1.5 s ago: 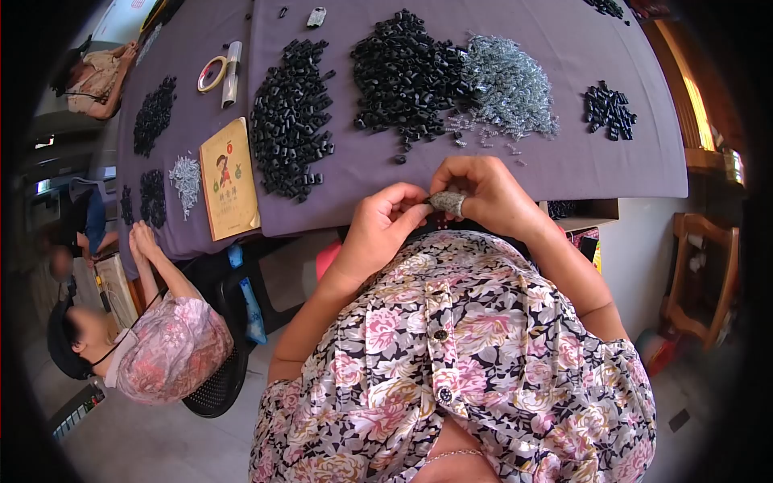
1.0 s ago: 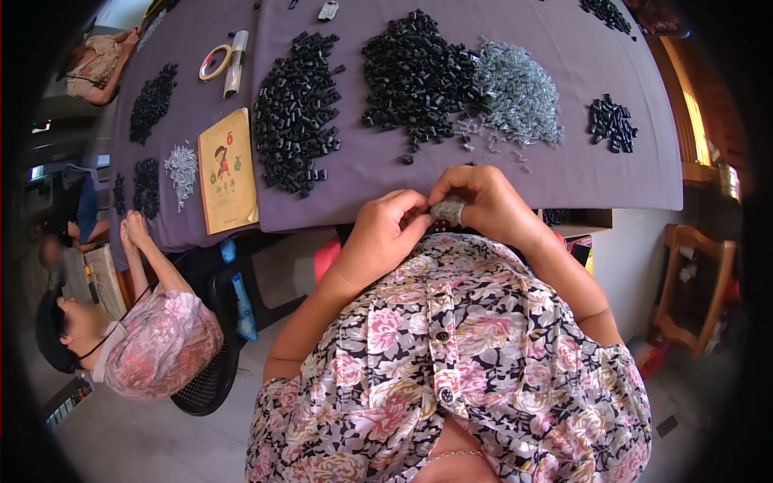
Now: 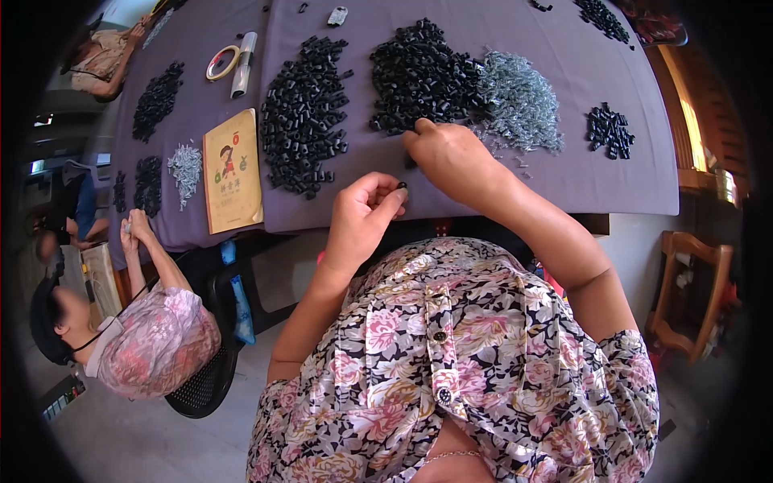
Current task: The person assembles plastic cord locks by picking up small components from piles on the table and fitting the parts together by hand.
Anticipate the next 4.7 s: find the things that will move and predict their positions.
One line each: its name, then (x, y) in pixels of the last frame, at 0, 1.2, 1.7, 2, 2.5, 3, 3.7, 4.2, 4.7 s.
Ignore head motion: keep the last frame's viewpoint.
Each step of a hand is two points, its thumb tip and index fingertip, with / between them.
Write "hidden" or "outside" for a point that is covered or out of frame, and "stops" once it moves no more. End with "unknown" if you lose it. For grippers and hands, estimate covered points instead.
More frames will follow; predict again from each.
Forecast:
black plastic cord lock body: (401, 186) (432, 184) stops
left hand: (403, 192)/(402, 191) (431, 189)/(434, 182) (430, 196)/(431, 194) (432, 200)/(432, 196) (437, 197)/(437, 192) (432, 196)/(436, 191) (430, 192)/(434, 184) stops
right hand: (426, 158)/(422, 151) (441, 172)/(436, 176) (438, 181)/(431, 185) (439, 194)/(433, 190) (460, 192)/(449, 180) (457, 195)/(445, 186) (446, 191)/(436, 175) (449, 196)/(444, 181) (446, 197)/(438, 187)

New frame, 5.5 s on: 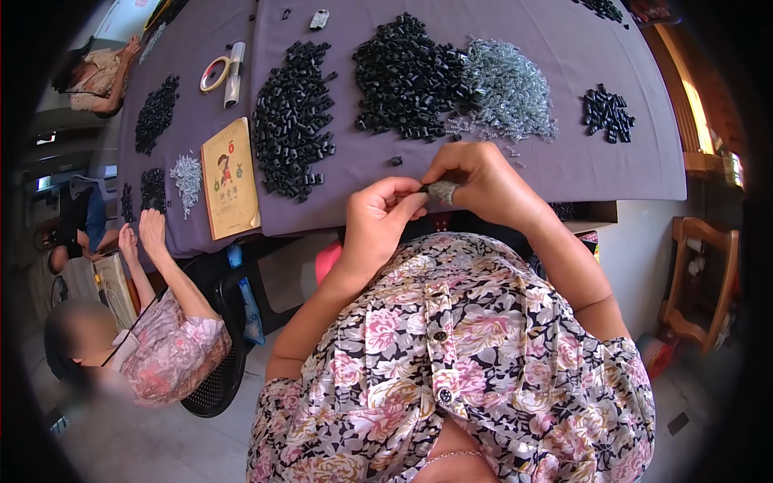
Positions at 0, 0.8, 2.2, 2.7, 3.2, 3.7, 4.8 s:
black plastic cord lock body: (424, 188) (409, 179) hidden hidden hidden hidden hidden
left hand: (422, 194)/(424, 188) (404, 183)/(408, 179) (380, 176)/(402, 170) (384, 172)/(405, 167) (377, 175)/(397, 169) (383, 179)/(400, 173) (375, 173)/(377, 162)
right hand: (439, 191)/(430, 181) (436, 208)/(409, 166) (397, 212)/(391, 174) (401, 211)/(392, 174) (399, 212)/(384, 169) (397, 212)/(385, 169) (585, 120)/(591, 95)

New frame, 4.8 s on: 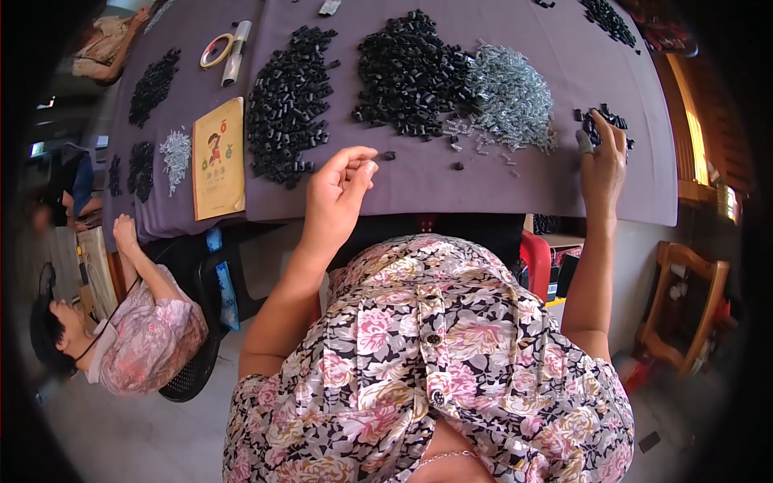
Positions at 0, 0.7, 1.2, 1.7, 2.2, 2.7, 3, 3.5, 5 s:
black plastic cord lock body: (388, 156) (393, 159) (394, 155) (394, 156) (399, 174) (424, 193) (425, 212) (405, 169) (413, 178)
left hand: (371, 166)/(374, 155) (392, 164)/(394, 149) (395, 161)/(391, 153) (395, 162)/(392, 154) (397, 181)/(400, 165) (419, 200)/(422, 186) (423, 219)/(430, 209) (400, 173)/(405, 166) (409, 185)/(412, 174)
right hand: (586, 136)/(594, 113) (479, 189)/(466, 162) (502, 171)/(481, 144) (494, 163)/(487, 149) (484, 177)/(482, 160) (447, 203)/(445, 190) (444, 215)/(439, 197) (492, 180)/(481, 157) (466, 170)/(443, 167)

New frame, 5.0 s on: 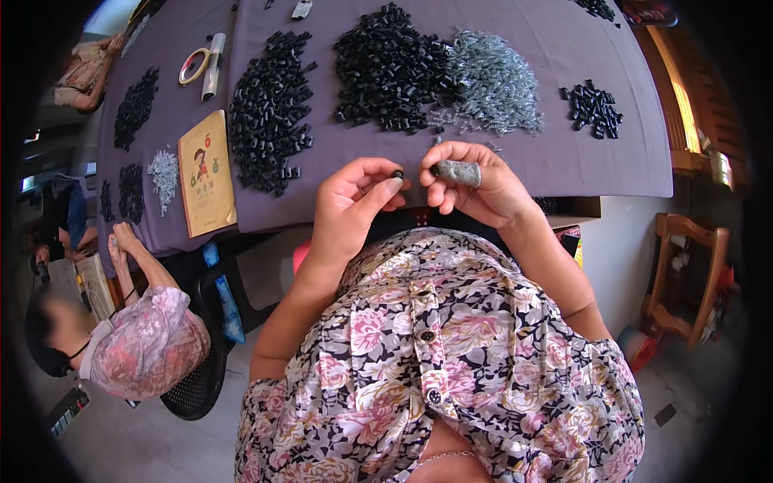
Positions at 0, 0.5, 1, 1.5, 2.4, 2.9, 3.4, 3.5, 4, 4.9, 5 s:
black plastic cord lock plunger: (435, 170) (440, 171) (417, 169) (414, 181) (416, 181) hidden hidden hidden hidden hidden hidden
black plastic cord lock body: (397, 174) (398, 175) (408, 177) (407, 180) (409, 184) (412, 181) (401, 167) (402, 166) (404, 172) hidden hidden
left hand: (395, 181)/(397, 169) (395, 181)/(398, 171) (402, 184)/(403, 172) (403, 187)/(406, 175) (405, 191)/(408, 181) (407, 188)/(410, 180) (391, 171)/(399, 167) (390, 170)/(398, 167) (395, 175)/(405, 173) (386, 167)/(397, 166) (390, 168)/(406, 166)
right hand: (451, 161)/(427, 160) (454, 165)/(432, 159) (428, 172)/(416, 162) (422, 182)/(410, 175) (427, 189)/(421, 178) (440, 188)/(427, 172) (418, 181)/(409, 161) (420, 181)/(406, 158) (429, 185)/(408, 164) (406, 185)/(392, 153) (408, 187)/(393, 155)

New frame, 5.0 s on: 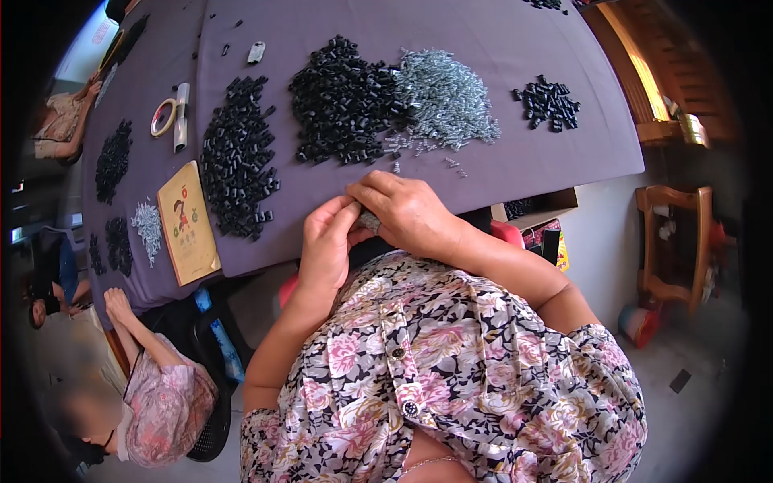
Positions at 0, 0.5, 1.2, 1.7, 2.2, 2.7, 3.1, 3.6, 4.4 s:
small black plastic cord lock part: hidden hidden hidden hidden hidden (365, 177) (360, 175) (347, 180) hidden
left hand: (352, 201)/(367, 197) (354, 202)/(372, 199) (379, 173)/(383, 163) (381, 173)/(382, 165) (370, 179)/(370, 173) (363, 181)/(363, 169) (360, 181)/(359, 167) (335, 184)/(334, 167) (356, 154)/(358, 140)
right hand: (372, 217)/(352, 190) (367, 229)/(356, 200) (533, 135)/(535, 111) (490, 159)/(490, 135) (433, 188)/(413, 161) (436, 188)/(411, 161) (447, 182)/(422, 153) stops

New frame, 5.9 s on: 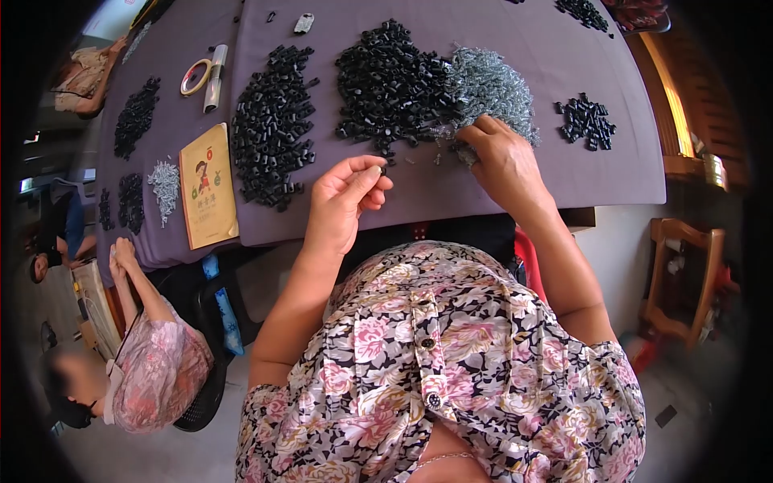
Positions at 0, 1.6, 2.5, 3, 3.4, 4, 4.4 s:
black plastic cord lock body: (383, 170) hidden (415, 189) (417, 192) (421, 221) (410, 193) (409, 188)
right hand: (482, 158)/(466, 137) (484, 160)/(466, 139) (437, 198)/(432, 179) (435, 206)/(426, 182) (438, 224)/(433, 209) (460, 162)/(445, 144) (460, 170)/(451, 149)

